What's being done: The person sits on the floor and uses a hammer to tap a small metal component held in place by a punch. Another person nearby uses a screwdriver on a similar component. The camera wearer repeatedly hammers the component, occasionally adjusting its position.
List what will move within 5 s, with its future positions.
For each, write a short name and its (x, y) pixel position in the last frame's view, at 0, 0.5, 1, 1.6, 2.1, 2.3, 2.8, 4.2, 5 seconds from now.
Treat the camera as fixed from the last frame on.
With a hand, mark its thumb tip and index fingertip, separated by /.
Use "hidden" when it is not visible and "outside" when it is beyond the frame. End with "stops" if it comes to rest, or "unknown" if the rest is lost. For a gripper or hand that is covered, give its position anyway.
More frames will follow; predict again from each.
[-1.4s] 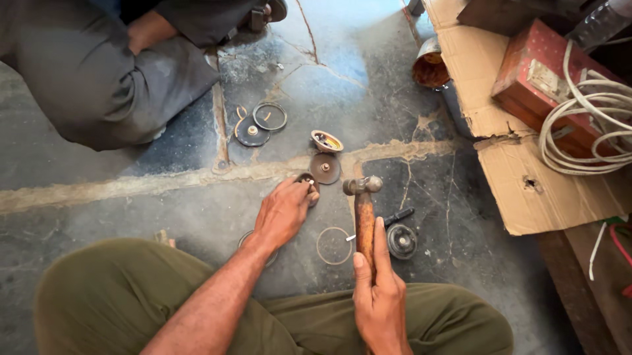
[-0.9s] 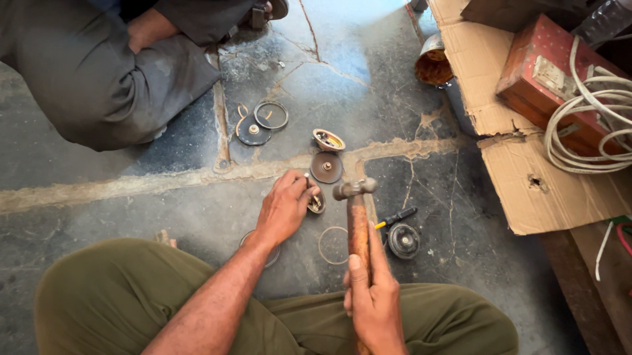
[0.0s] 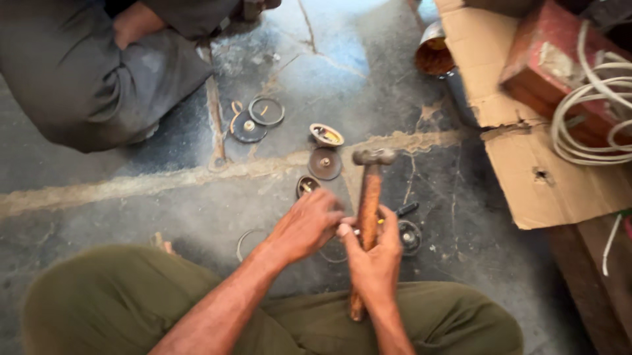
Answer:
ball-peen hammer with wooden handle: (368, 212) (365, 186) (361, 191) (350, 191) (348, 192) (348, 191) (404, 212) (372, 250) (360, 251)
small dark round metal housing: (307, 187) (316, 204) (319, 208) (317, 212) (318, 211) (320, 212) (319, 216) (317, 214) hidden
thin metal punch: (349, 229) (344, 203) (343, 202) (335, 205) (333, 206) (336, 207) (329, 202) (325, 197) (325, 200)
left hand: (340, 228)/(344, 219) (303, 219)/(323, 178) (312, 229)/(326, 189) (312, 231)/(321, 199) (317, 227)/(322, 197) (325, 222)/(332, 197) (324, 213)/(327, 200) (322, 207)/(325, 193) (320, 208)/(325, 196)
right hand: (343, 225)/(367, 206) (341, 195)/(361, 170) (341, 198)/(357, 178) (331, 204)/(349, 181) (329, 206)/(347, 182) (329, 205)/(348, 180) (381, 221)/(395, 195) (365, 266)/(393, 227) (354, 269)/(379, 225)

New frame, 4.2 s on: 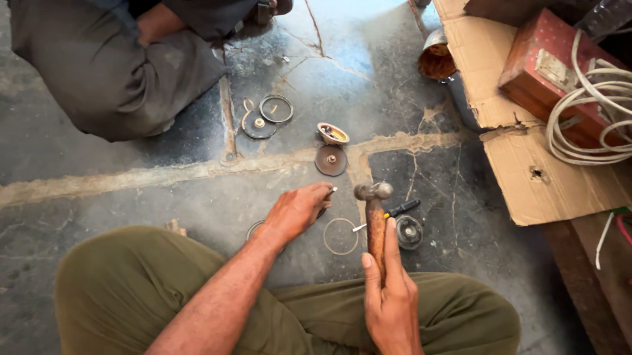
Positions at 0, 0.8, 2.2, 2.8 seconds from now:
left hand: (326, 204)/(330, 190) (325, 204)/(330, 193) (322, 206)/(319, 202) (320, 203)/(320, 199)
right hand: (369, 256)/(396, 220) (359, 259)/(383, 217) (365, 255)/(393, 216) (366, 258)/(395, 218)

